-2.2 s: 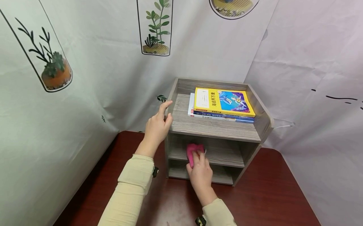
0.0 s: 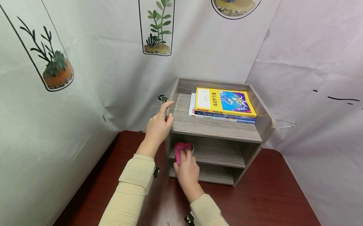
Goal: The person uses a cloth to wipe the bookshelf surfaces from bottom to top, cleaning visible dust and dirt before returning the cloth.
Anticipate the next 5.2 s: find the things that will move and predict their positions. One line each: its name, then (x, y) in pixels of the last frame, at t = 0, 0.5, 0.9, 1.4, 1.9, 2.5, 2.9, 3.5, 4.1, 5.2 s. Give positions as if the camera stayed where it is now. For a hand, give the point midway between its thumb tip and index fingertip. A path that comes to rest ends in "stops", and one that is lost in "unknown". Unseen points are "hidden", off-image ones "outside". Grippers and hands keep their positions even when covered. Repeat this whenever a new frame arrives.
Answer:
pink cloth: (182, 150) (178, 149) (176, 150) (174, 148) (173, 143) (172, 142) (172, 143) (204, 152) (258, 106) (252, 122)
right hand: (176, 158) (171, 157) (169, 156) (170, 151) (170, 143) (168, 140) (168, 140) (203, 154) (254, 117) (251, 133)

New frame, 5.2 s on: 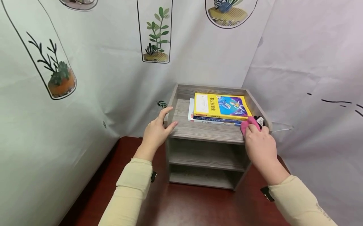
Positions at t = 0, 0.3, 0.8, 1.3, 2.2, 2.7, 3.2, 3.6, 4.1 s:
pink cloth: (250, 125) (248, 126) (247, 126) (236, 126) (231, 126) (227, 125) (221, 124) (217, 124) (211, 124)
left hand: (172, 115) (173, 116) (169, 128) stops
right hand: (248, 135) (246, 135) (242, 136) (229, 135) (222, 135) (218, 134) (213, 134) (209, 134) (202, 134)

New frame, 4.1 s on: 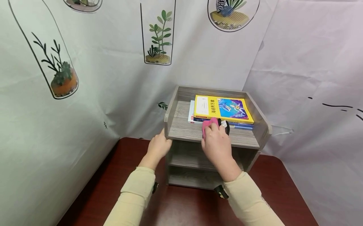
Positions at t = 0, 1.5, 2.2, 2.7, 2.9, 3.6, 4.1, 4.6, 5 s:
pink cloth: (210, 126) (195, 124) (188, 123) (181, 123) (177, 123) (175, 122) (176, 119) (181, 111) (178, 117)
right hand: (202, 135) (187, 134) (180, 133) (173, 134) (169, 133) (166, 130) (166, 125) (173, 117) (173, 125)

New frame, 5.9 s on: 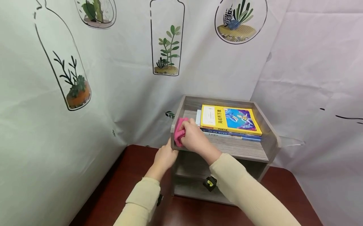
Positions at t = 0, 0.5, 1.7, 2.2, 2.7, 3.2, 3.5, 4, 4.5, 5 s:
pink cloth: (181, 131) (182, 124) (185, 114) (186, 110) (186, 108) (183, 122) (184, 124) (186, 118) (187, 113) (188, 101)
right hand: (180, 136) (182, 126) (184, 115) (187, 110) (186, 108) (183, 122) (185, 126) (186, 119) (187, 113) (190, 99)

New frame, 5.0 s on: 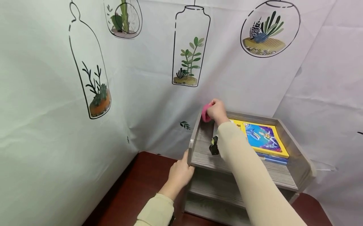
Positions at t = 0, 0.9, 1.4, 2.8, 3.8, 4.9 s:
pink cloth: (206, 113) (209, 121) (208, 123) (211, 112) (229, 117) (246, 120)
right hand: (209, 110) (205, 118) (206, 119) (210, 106) (227, 114) (245, 116)

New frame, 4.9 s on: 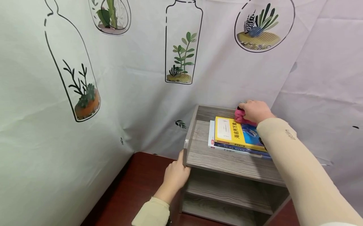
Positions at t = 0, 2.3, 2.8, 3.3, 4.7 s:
pink cloth: (242, 117) (266, 129) (273, 136) (281, 145) hidden
right hand: (241, 113) (270, 120) (275, 129) (275, 139) unknown

